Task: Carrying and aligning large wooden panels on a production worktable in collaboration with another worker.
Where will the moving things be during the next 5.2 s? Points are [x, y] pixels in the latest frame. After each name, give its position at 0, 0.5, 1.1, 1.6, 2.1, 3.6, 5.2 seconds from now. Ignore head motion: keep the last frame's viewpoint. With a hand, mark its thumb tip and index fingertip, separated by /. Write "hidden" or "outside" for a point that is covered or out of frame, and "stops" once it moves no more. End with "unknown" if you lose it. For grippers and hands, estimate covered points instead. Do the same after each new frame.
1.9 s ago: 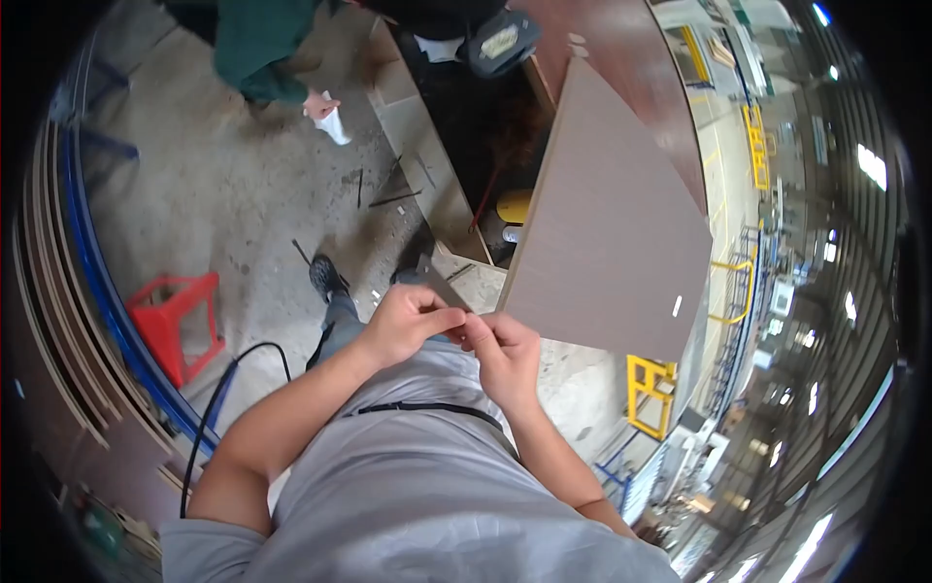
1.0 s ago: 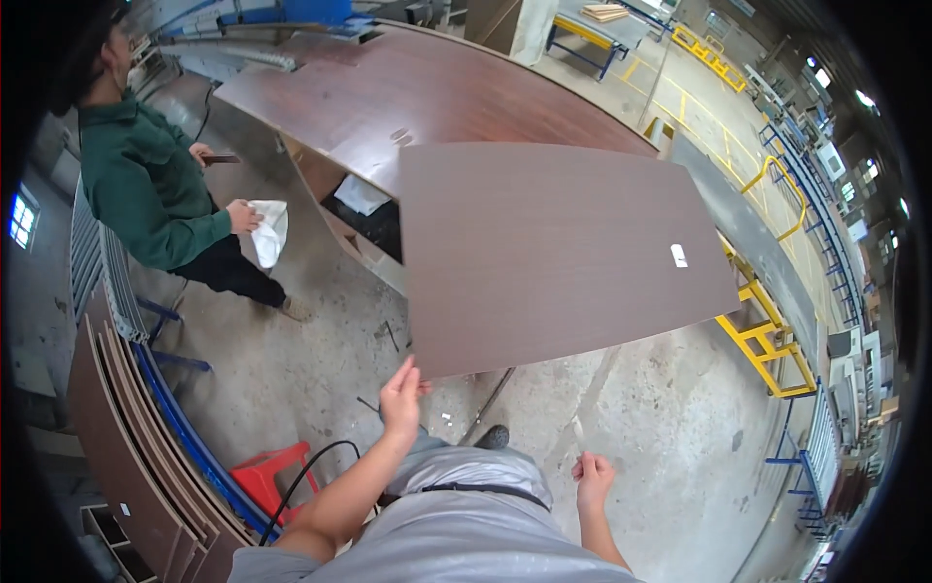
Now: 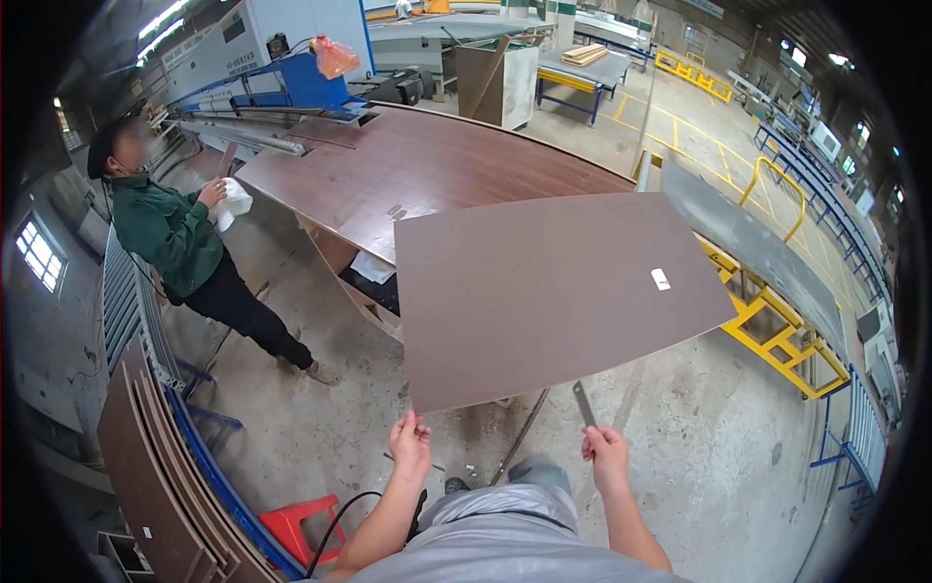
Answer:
large brown panel with white label: [546, 291] [546, 294] [532, 290] [520, 308] [494, 315] [407, 266] hidden
flat metal scraper blade: [585, 408] [560, 210] hidden hidden hidden hidden hidden
left hand: [407, 412]/[408, 416] [415, 448]/[428, 446] [470, 404]/[482, 391] [419, 397]/[426, 391] [434, 397]/[436, 392] [454, 464]/[460, 460] [453, 536]/[458, 536]
right hand: [590, 429]/[582, 436] [572, 213]/[569, 222] [710, 278]/[718, 286] [701, 290]/[699, 302] [685, 294]/[686, 308] [602, 336]/[605, 344] unknown

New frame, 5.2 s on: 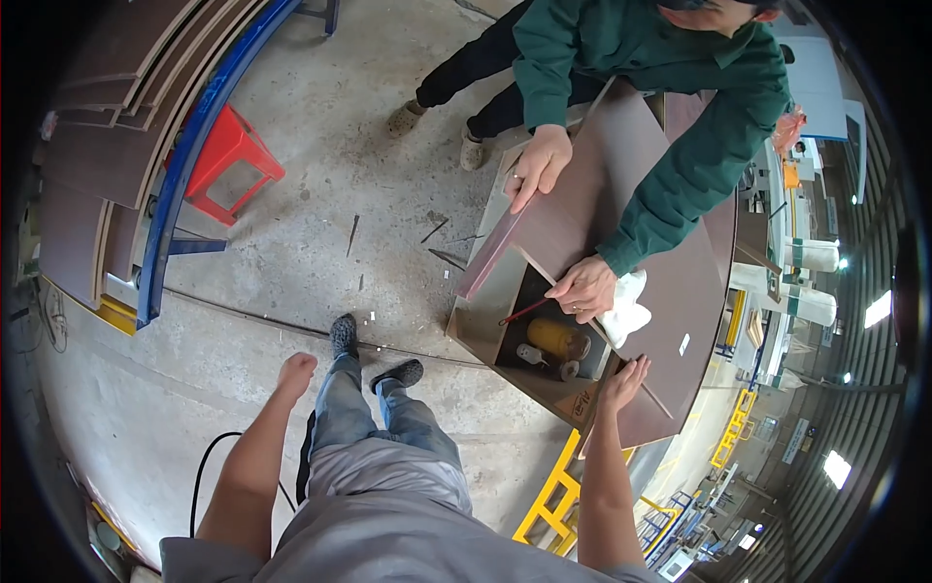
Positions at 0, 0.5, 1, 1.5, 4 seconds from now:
large brown panel with white label: hidden [641, 260] [631, 255] [621, 250] [631, 251]
left hand: [313, 363]/[313, 365] [316, 359]/[316, 362] [297, 345]/[297, 344] [208, 401]/[215, 398] unknown

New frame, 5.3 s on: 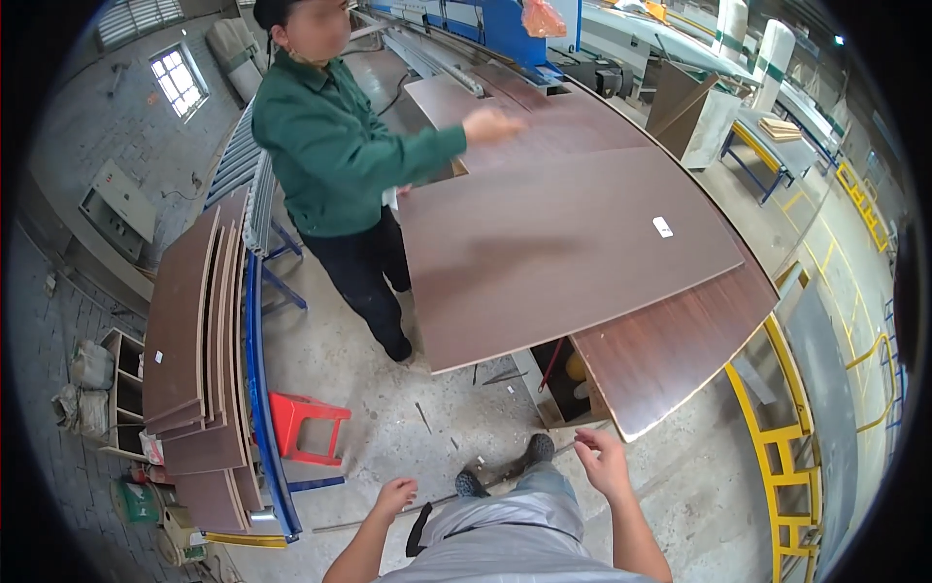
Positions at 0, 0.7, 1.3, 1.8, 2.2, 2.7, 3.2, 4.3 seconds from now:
narrow reddish-brown wooden strip: hidden [634, 377] [620, 380] [665, 327] [659, 324] [662, 319] [665, 326] [577, 264]
left hand: [415, 483]/[417, 482] [479, 439]/[480, 438] [491, 442]/[494, 441] [459, 541]/[460, 539] [449, 572]/[453, 565] [423, 550]/[426, 549] [340, 473]/[343, 471] [376, 354]/[375, 353]
right hand: [578, 446]/[580, 433] [678, 383]/[678, 384] [667, 383]/[677, 358] [687, 353]/[704, 339] [657, 350]/[677, 338] [650, 350]/[672, 341] [648, 349]/[673, 342] [550, 264]/[569, 248]

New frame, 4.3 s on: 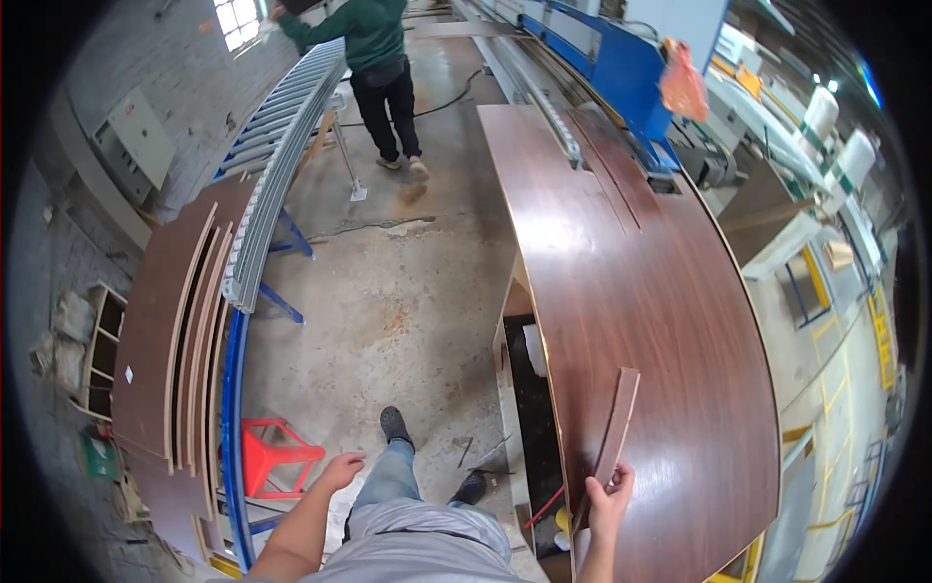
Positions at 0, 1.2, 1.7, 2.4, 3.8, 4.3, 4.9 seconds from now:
narrow reddish-brown wooden strip: [615, 434] [611, 377] stops
left hand: [363, 465]/[362, 457] [254, 259]/[243, 233] [254, 258]/[242, 235] [253, 258]/[242, 233] [252, 259]/[241, 234] [253, 256]/[242, 233] [307, 227]/[300, 208]
right hand: [590, 481]/[618, 461] [587, 406]/[621, 405] [587, 405]/[621, 404] [586, 405]/[621, 404] [585, 405]/[617, 404] [586, 400]/[618, 402] [587, 393]/[616, 404]

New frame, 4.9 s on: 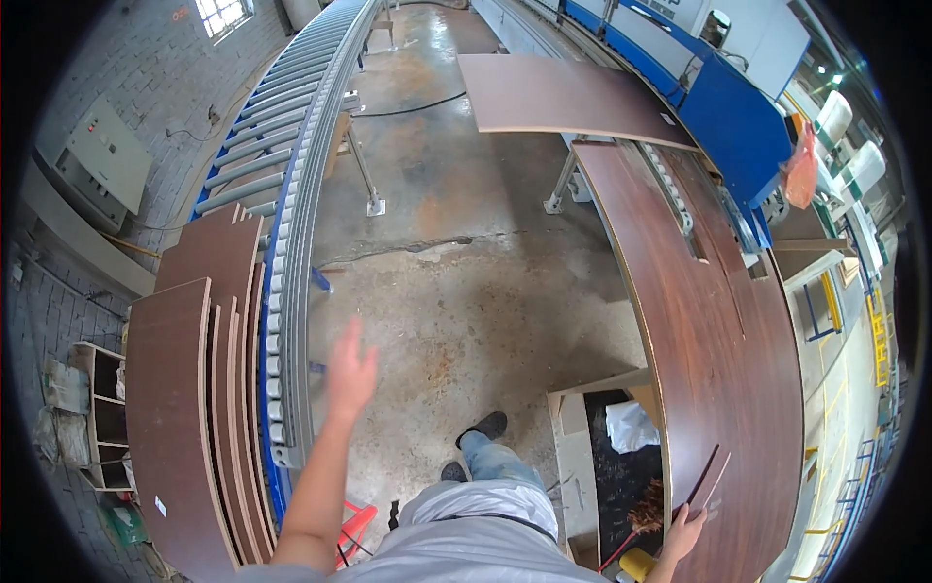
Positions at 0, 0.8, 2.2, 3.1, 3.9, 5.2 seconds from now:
narrow reddish-brown wooden strip: [705, 488] [635, 487] [540, 459] [459, 399] [496, 418] [520, 411]
large brown panel with white label: [568, 98] [568, 98] [568, 98] [621, 283] [630, 298] [622, 294]
left hand: [373, 352]/[355, 321] [484, 189]/[494, 194] [582, 417]/[601, 395] [555, 175]/[556, 184] [553, 194]/[552, 192] [555, 201]/[552, 199]
right hand: [688, 506]/[705, 508] [621, 489]/[633, 499] [551, 484]/[522, 463] [478, 424]/[482, 395] [525, 432]/[522, 407] [552, 423]/[554, 398]

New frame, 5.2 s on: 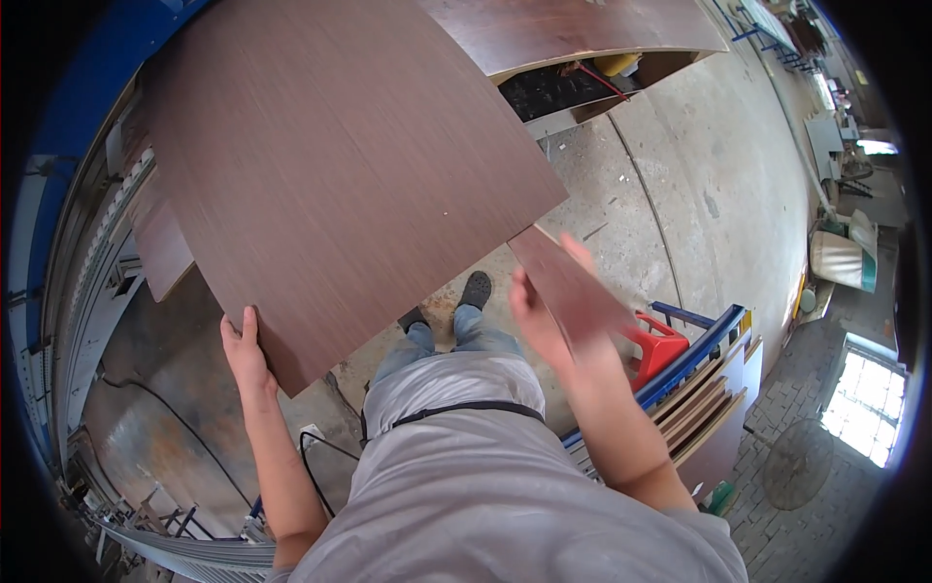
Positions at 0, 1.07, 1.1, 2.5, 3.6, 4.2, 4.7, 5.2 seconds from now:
narrow reddish-brown wooden strip: [571, 291] [559, 347] [563, 360] [458, 353] [465, 390] [446, 414] [458, 452] [455, 482]
large brown panel with white label: [342, 168] [342, 191] [341, 192] [337, 198] [323, 206] [328, 214] stops
left hand: [245, 306]/[240, 303] [254, 301]/[245, 297] [255, 301]/[245, 297] [260, 297]/[250, 289] [265, 297]/[256, 288] stops
right hand: [572, 243]/[543, 250] [546, 287]/[496, 292] [567, 303]/[509, 303] [443, 309]/[412, 324] [466, 352]/[432, 362] [452, 374]/[415, 381] [469, 400]/[422, 406] [477, 424]/[404, 441]

